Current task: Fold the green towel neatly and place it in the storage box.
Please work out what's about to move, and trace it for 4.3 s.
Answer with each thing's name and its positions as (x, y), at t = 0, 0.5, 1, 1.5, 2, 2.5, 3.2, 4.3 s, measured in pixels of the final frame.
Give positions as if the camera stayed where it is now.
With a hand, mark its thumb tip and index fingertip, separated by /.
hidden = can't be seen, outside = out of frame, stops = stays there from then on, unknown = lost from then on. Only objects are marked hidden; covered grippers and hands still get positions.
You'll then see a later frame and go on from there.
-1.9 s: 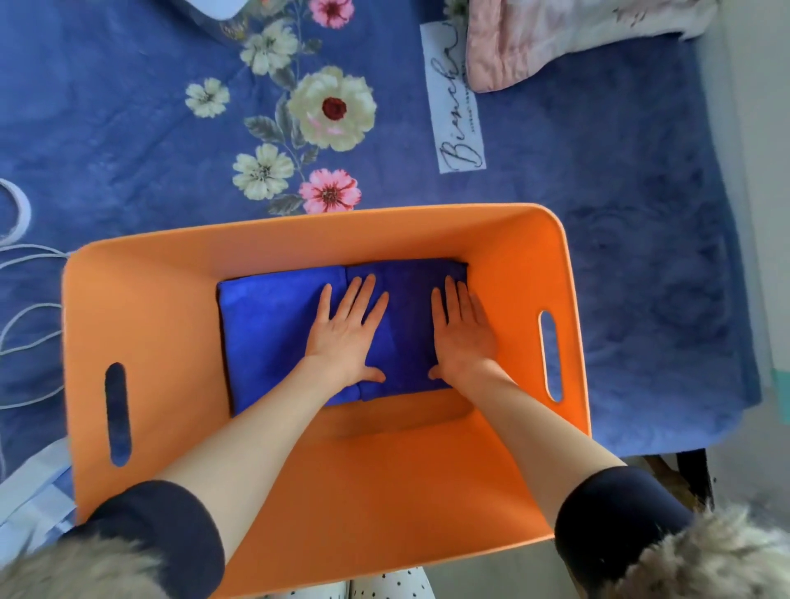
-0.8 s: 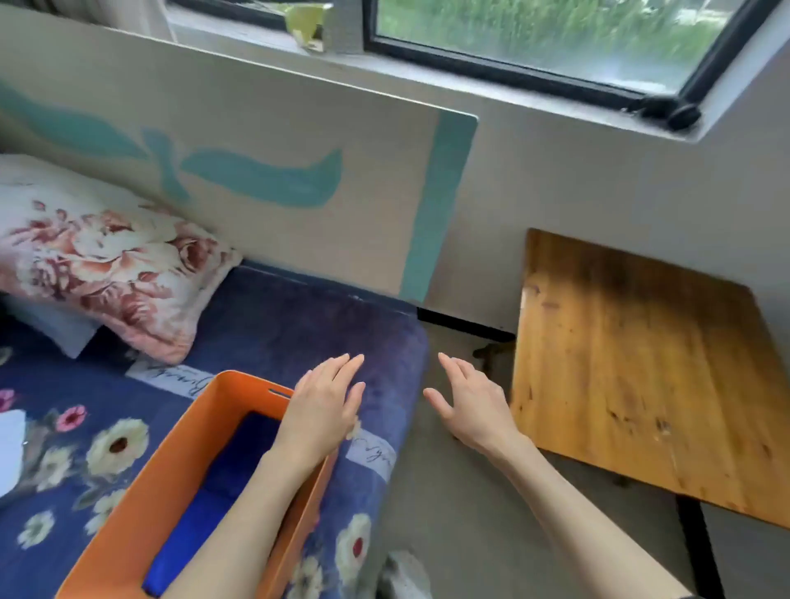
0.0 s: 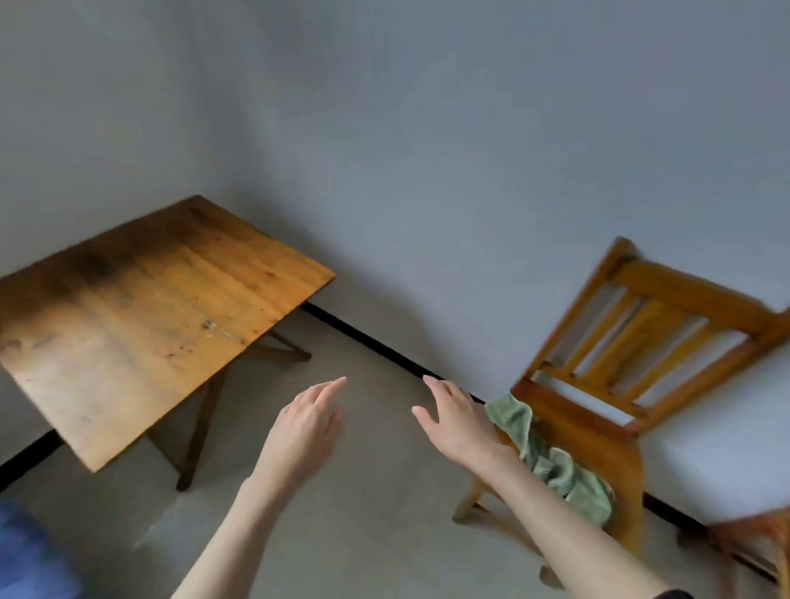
green striped towel: (555, 467) (555, 467) (555, 467) (555, 467) (559, 467) (593, 450) (592, 351) (248, 317)
left hand: (343, 406)/(343, 379) (538, 410)/(541, 394) (556, 453)/(565, 451) (532, 505)/(542, 501) (538, 506)/(545, 497) (572, 446)/(570, 443) (577, 306)/(557, 305) (169, 333)/(161, 341)
right hand: (415, 400)/(425, 370) (603, 428)/(609, 413) (629, 462)/(627, 456) (576, 525)/(564, 515) (589, 498)/(592, 496) (646, 476)/(654, 478) (646, 303)/(634, 309) (277, 197)/(288, 209)

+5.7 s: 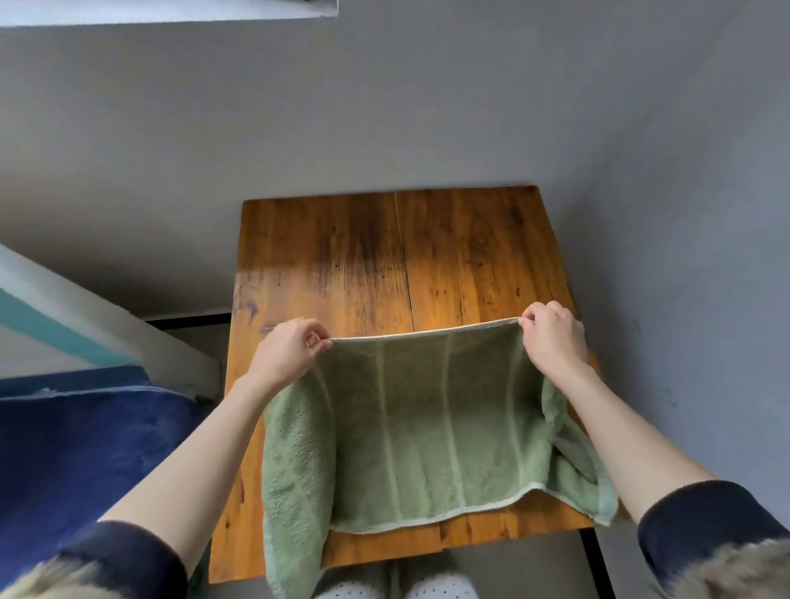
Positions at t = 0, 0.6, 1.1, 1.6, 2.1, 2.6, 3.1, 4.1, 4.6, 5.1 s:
green striped towel: (426, 432) (414, 397) (400, 402) (387, 400) (383, 399) (386, 398) (390, 386) (410, 383) stops
left hand: (331, 337)/(326, 338) (288, 370)/(289, 356) (284, 394)/(274, 357) (254, 341)/(263, 324) (230, 326)/(216, 327) (305, 355)/(288, 323) (320, 339)/(309, 304) (448, 380)/(441, 333) (447, 381)/(441, 334) (444, 378)/(447, 334)
right hand: (523, 312)/(526, 314) (433, 350)/(437, 327) (384, 414)/(392, 351) (384, 415)/(392, 352) (382, 414)/(391, 351) (390, 362)/(409, 325) (414, 336)/(427, 308) (541, 343)/(537, 346) (555, 330)/(563, 334) (592, 355)/(597, 358)

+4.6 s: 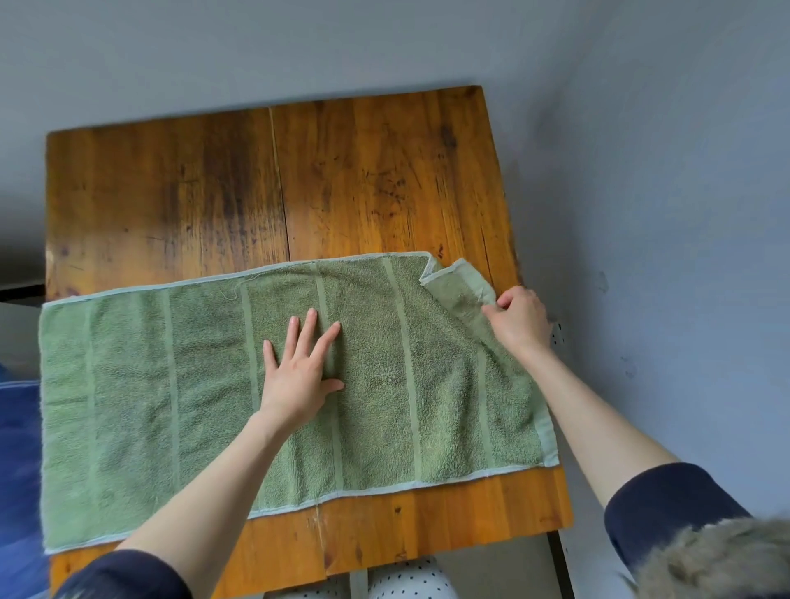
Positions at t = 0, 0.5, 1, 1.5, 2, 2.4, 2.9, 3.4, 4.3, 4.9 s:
green striped towel: (290, 389) (293, 388) (293, 394) (287, 386) (282, 386) (296, 396) (273, 405) (149, 454) (179, 402) (245, 396)
left hand: (341, 378)/(334, 317) (335, 375)/(340, 318) (420, 413)/(423, 402) (477, 398)/(458, 407) (441, 400)/(442, 408) (514, 403)/(512, 412) (422, 421)/(417, 433) (80, 500)/(76, 510) (78, 471)/(86, 444) (196, 403)/(172, 366)
right hand: (486, 303)/(496, 307) (529, 336)/(539, 334) (481, 361)/(486, 365) (476, 322)/(485, 342) (507, 286)/(505, 299) (577, 275)/(579, 280) (513, 241)/(513, 258) (145, 255)/(156, 259) (197, 340)/(204, 300) (299, 381)/(304, 329)

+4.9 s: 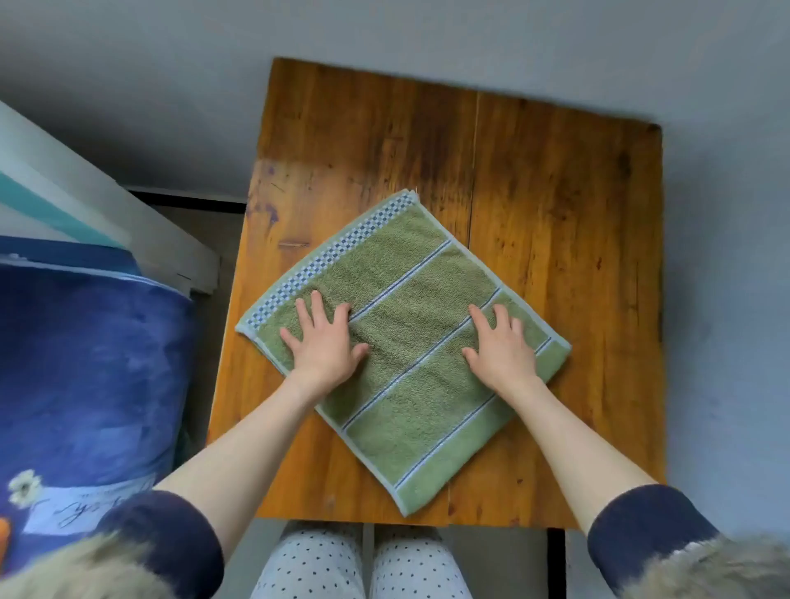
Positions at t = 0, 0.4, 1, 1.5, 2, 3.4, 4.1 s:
green striped towel: (410, 346) (435, 391) (437, 392) (443, 389) (444, 385) (461, 385) (563, 181)
left hand: (368, 341)/(346, 302) (386, 356)/(407, 319) (371, 277)/(369, 263) (374, 287)/(363, 287) (369, 270)/(361, 273) (365, 254)/(359, 251) outside
right hand: (463, 345)/(473, 300) (503, 395)/(512, 409) (497, 274)/(495, 262) (508, 286)/(511, 288) (516, 263)/(517, 268) (601, 276)/(600, 281) outside

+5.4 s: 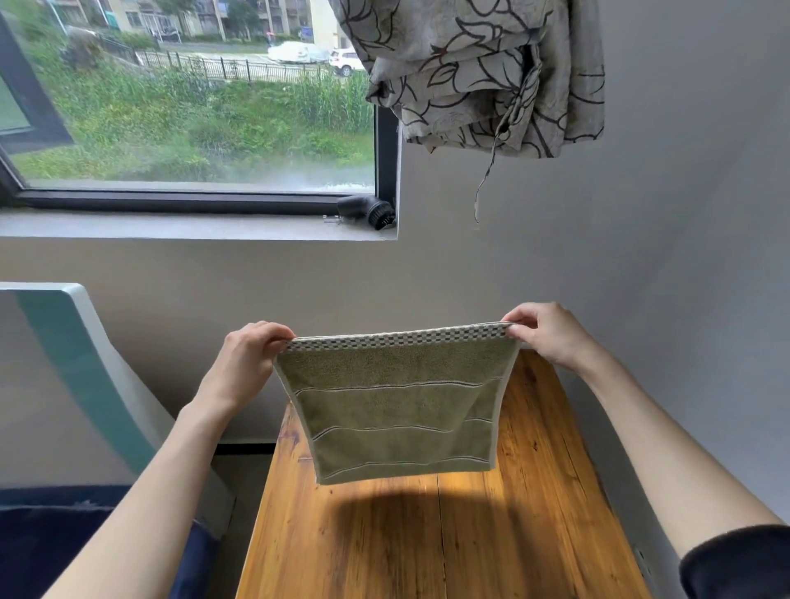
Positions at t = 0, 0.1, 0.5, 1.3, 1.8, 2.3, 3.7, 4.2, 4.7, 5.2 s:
green striped towel: (401, 405) (398, 404) (392, 345) (402, 519) (399, 491) (398, 486) (397, 490) (397, 490) (397, 495) (380, 475)
left hand: (277, 342)/(291, 337) (282, 334)/(294, 330) (283, 304)/(295, 302) (310, 551)/(320, 557) (314, 462)/(319, 462) (321, 448)/(325, 447) (359, 484)/(356, 456) (337, 477)/(334, 456) (317, 501)/(304, 506) (306, 458)/(303, 460)
right hand: (506, 327)/(499, 325) (498, 321)/(491, 321) (503, 294)/(494, 290) (506, 540)/(503, 545) (472, 444)/(473, 445) (466, 432)/(466, 433) (439, 473)/(444, 445) (429, 476)/(431, 448) (389, 500)/(397, 469) (372, 480)/(385, 449)

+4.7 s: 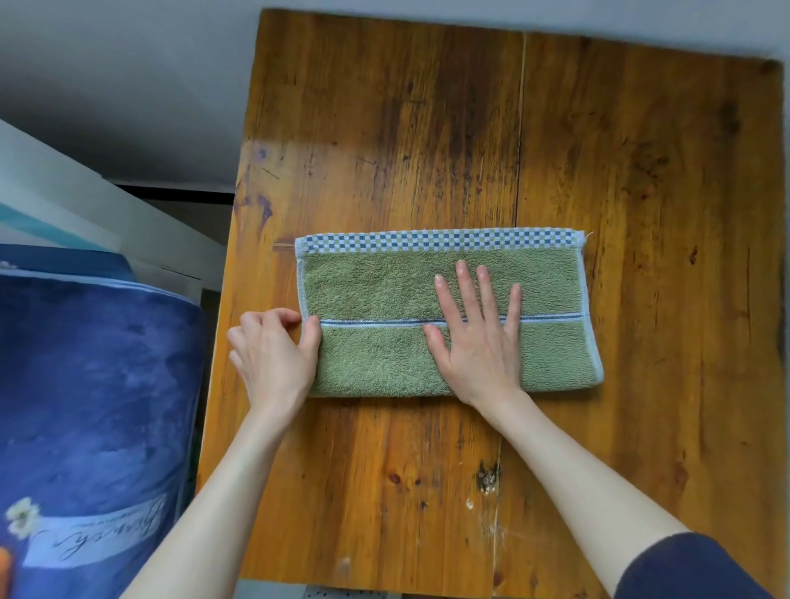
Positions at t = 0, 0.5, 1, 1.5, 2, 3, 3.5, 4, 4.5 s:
green striped towel: (442, 314) (417, 287) (421, 292) (503, 302) (490, 302) stops
left hand: (311, 314)/(292, 315) (282, 252)/(278, 254) (291, 251)/(295, 247) (532, 281)/(526, 273) (554, 307)/(542, 293) (501, 322)/(480, 275) (491, 283)/(484, 233) (479, 307)/(479, 254) (490, 330)/(485, 286)
right hand: (428, 322)/(444, 275) (402, 295)/(427, 243) (409, 297)/(423, 246) (579, 339)/(560, 327) (573, 339)/(547, 337) (553, 332)/(573, 299) (517, 282)/(530, 240) (537, 297)/(553, 250) (523, 333)/(522, 292)

